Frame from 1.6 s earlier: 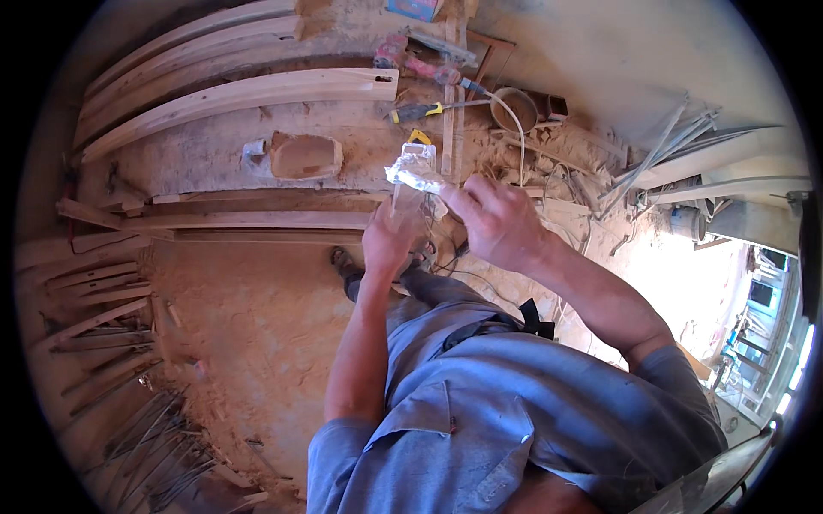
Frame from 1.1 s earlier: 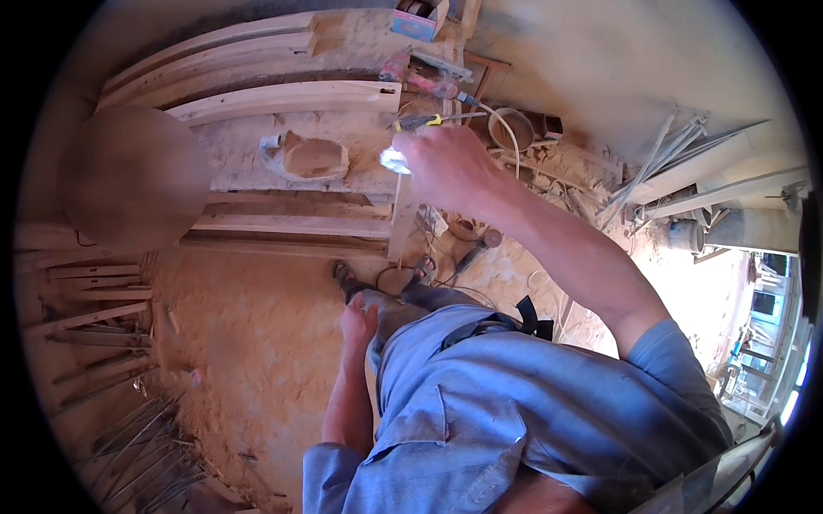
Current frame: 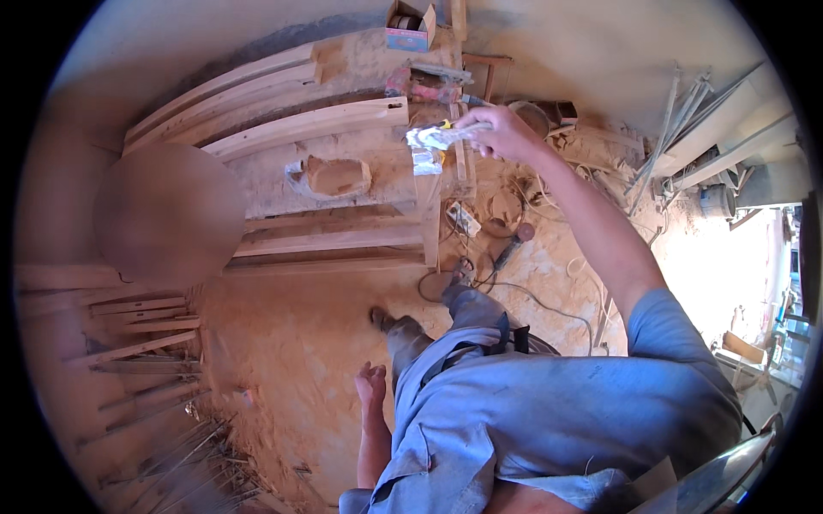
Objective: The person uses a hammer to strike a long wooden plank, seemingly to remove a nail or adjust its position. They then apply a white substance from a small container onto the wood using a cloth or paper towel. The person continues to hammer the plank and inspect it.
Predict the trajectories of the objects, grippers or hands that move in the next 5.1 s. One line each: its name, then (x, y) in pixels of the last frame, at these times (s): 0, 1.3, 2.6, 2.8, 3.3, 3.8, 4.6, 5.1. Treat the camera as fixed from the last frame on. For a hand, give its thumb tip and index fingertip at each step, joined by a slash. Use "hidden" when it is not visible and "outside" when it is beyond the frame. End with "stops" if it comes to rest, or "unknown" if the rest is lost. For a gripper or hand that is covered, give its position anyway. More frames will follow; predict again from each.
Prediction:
wooden-handled glue brush: (447, 135) (431, 165) (112, 227) (115, 223) (122, 213) (132, 201) (112, 217) (105, 223)
left hand: (380, 369)/(367, 365) (319, 415)/(315, 411) (213, 408)/(214, 407) (188, 399)/(191, 398) (205, 389)/(210, 388) (159, 362)/(162, 363) (137, 241)/(135, 231) (140, 239)/(138, 224)
right hand: (470, 135)/(460, 129) (427, 191)/(431, 177) (117, 241)/(120, 239) (108, 238)/(111, 235) (113, 209)/(117, 204) (126, 195)/(129, 197) (112, 220)/(112, 216) (105, 225)/(104, 221)

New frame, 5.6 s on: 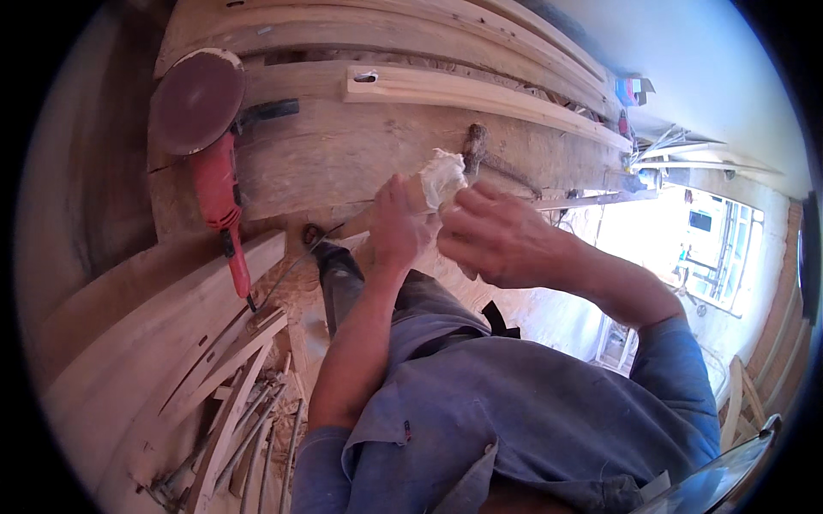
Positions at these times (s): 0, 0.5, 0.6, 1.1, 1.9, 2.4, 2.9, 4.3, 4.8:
wooden-handled glue brush: (447, 193) (461, 216) (468, 216) (511, 212) (486, 161) (478, 148) (472, 161) (553, 353) (562, 357)
left hand: (427, 214)/(398, 176) (423, 211)/(392, 174) (424, 211)/(392, 174) (424, 206)/(400, 176) (418, 211)/(389, 177) (419, 214)/(391, 179) (427, 218)/(395, 178) (433, 187)/(422, 157) (430, 174)/(407, 147)
right hand: (464, 255)/(453, 240) (476, 275)/(479, 267) (481, 271)/(482, 264) (506, 231)/(519, 224) (493, 171)/(500, 163) (480, 162)/(481, 149) (480, 212)/(480, 193) (552, 357)/(556, 357) (560, 361)/(565, 360)

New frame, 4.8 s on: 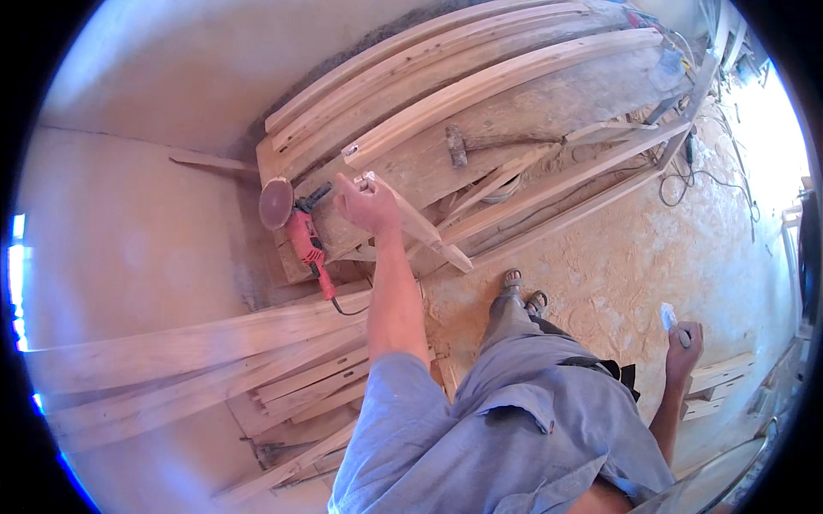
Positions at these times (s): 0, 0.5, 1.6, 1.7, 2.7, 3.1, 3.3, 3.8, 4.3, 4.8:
wooden-handled glue brush: (675, 326) (676, 310) (749, 276) (751, 274) (697, 98) (723, 79) (728, 80) (715, 70) stops
cut plastic jug of glue: (670, 64) (670, 64) (670, 64) (670, 64) (706, 79) (714, 70) (721, 65) (713, 71) (708, 89) (707, 100)
left hand: (371, 182)/(336, 177) (357, 213)/(334, 214) (667, 103)/(648, 84) (665, 97)/(647, 76) (697, 102)/(690, 72) (710, 89)/(695, 62) (719, 83)/(700, 55) (715, 92)/(687, 65) (710, 111)/(685, 88) (711, 124)/(684, 104)
right hand: (675, 333)/(679, 330) (674, 319)/(680, 318) (746, 283)/(751, 281) (748, 279)/(753, 277) (700, 104)/(697, 96) (725, 83)/(725, 81) (735, 85)/(734, 85) (721, 72)/(721, 73) stops

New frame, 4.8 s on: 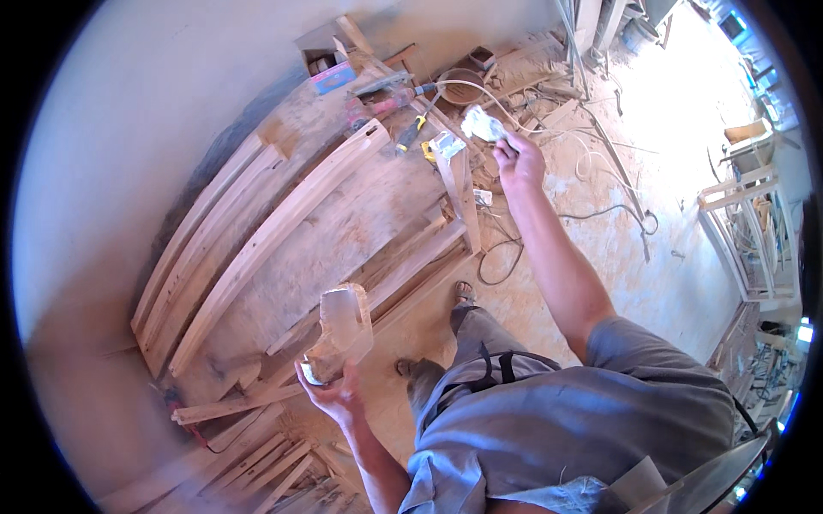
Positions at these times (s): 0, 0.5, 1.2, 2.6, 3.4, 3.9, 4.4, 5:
wooden-handled glue brush: (495, 132) (368, 235) (176, 427) (174, 397) (173, 377) (179, 389) (167, 399) (162, 401)
cut plastic jug of glue: (338, 334) (316, 394) (327, 487) (243, 455) (239, 451) (232, 456) (223, 450) (182, 381)
left hand: (350, 361)/(301, 354) (328, 422)/(291, 420) (332, 499)/(327, 511) (238, 471)/(232, 472) (229, 471)/(223, 471) (224, 477)/(216, 480) (212, 470)/(201, 472) (167, 408)/(156, 403)
right hand: (509, 131)/(511, 132) (385, 229)/(383, 221) (178, 426)/(176, 425) (171, 400)/(172, 393) (165, 372)/(164, 371) (175, 386)/(176, 385) (165, 398)/(166, 396) (188, 394)/(184, 385)

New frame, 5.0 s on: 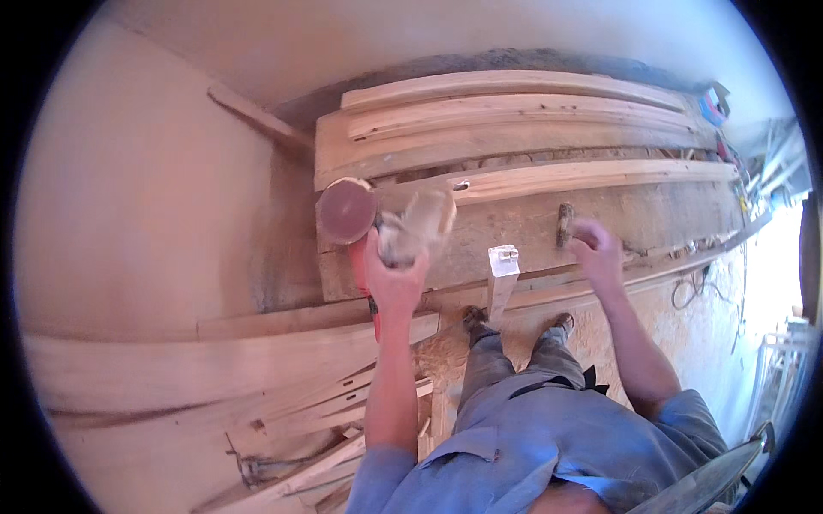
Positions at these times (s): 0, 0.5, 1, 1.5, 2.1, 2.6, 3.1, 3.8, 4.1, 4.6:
cut plastic jug of glue: (418, 227) (393, 170) (420, 171) (413, 169) stops
hammer: (585, 233) (585, 233) (585, 233) (585, 233) (585, 233) (586, 250) (632, 339) (666, 400) (659, 408) (674, 367)
long wooden plank with a slot at each end: (604, 172) (604, 172) (604, 172) (604, 172) (604, 172) (646, 173) (642, 177) (648, 176) (640, 172) (624, 171)
left hand: (422, 250)/(377, 229) (403, 170)/(379, 161) (445, 164)/(414, 143) (553, 245)/(540, 234) (565, 189)/(557, 156) (559, 194)/(555, 165) (561, 202)/(551, 175) (611, 201)/(603, 165) (606, 196)/(603, 161) (599, 186)/(594, 174)
right hand: (576, 246)/(576, 228) (593, 391)/(594, 384) (617, 410)/(616, 402) (647, 422)/(648, 416) (642, 333)/(642, 320) (592, 266)/(593, 261) (632, 381)/(629, 373) (647, 406)/(649, 410) (641, 412)/(644, 416) (661, 368)/(661, 373)

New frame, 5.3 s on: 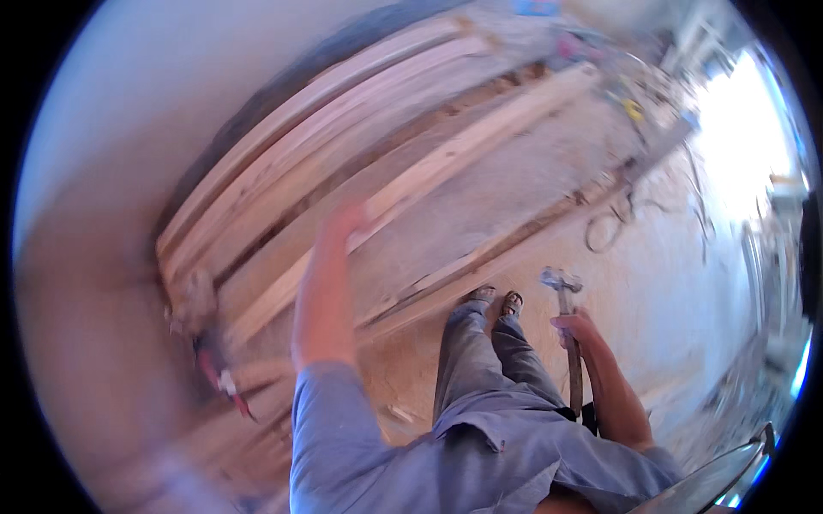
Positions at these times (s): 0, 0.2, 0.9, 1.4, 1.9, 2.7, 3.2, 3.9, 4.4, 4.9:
wooden-handled glue brush: hidden hidden hidden hidden hidden (636, 333) (647, 257) (630, 160) (575, 137) (525, 179)
cut plastic jug of glue: (193, 299) (193, 299) (193, 299) (199, 290) (209, 279) (607, 351) (620, 278) (624, 184) (577, 165) (535, 208)
hammer: (567, 312) (567, 284) (501, 204) (501, 204) (501, 204) (501, 204) (501, 204) hidden hidden hidden
long wooden plank with a slot at each end: (405, 189) (405, 213) (413, 174) stops
thin wooden glue stick: hidden hidden hidden hidden hidden (630, 330) (622, 295) (637, 184) (613, 97) (593, 71)
left hand: (378, 220)/(371, 206) (391, 234)/(387, 214) (328, 423)/(318, 421) (187, 294)/(176, 292) (197, 290)/(190, 275) (573, 365)/(563, 379) (596, 289)/(593, 295) (611, 205)/(613, 210) (571, 190)/(566, 196) (533, 245)/(529, 252)
right hand: (555, 320)/(564, 323) (559, 289)/(565, 295) (538, 297)/(541, 302) (530, 432)/(528, 436) (483, 436)/(486, 429) (622, 352)/(630, 332) (622, 305)/(621, 299) (633, 196)/(630, 199) (634, 105)/(629, 107) (597, 59)/(594, 64)

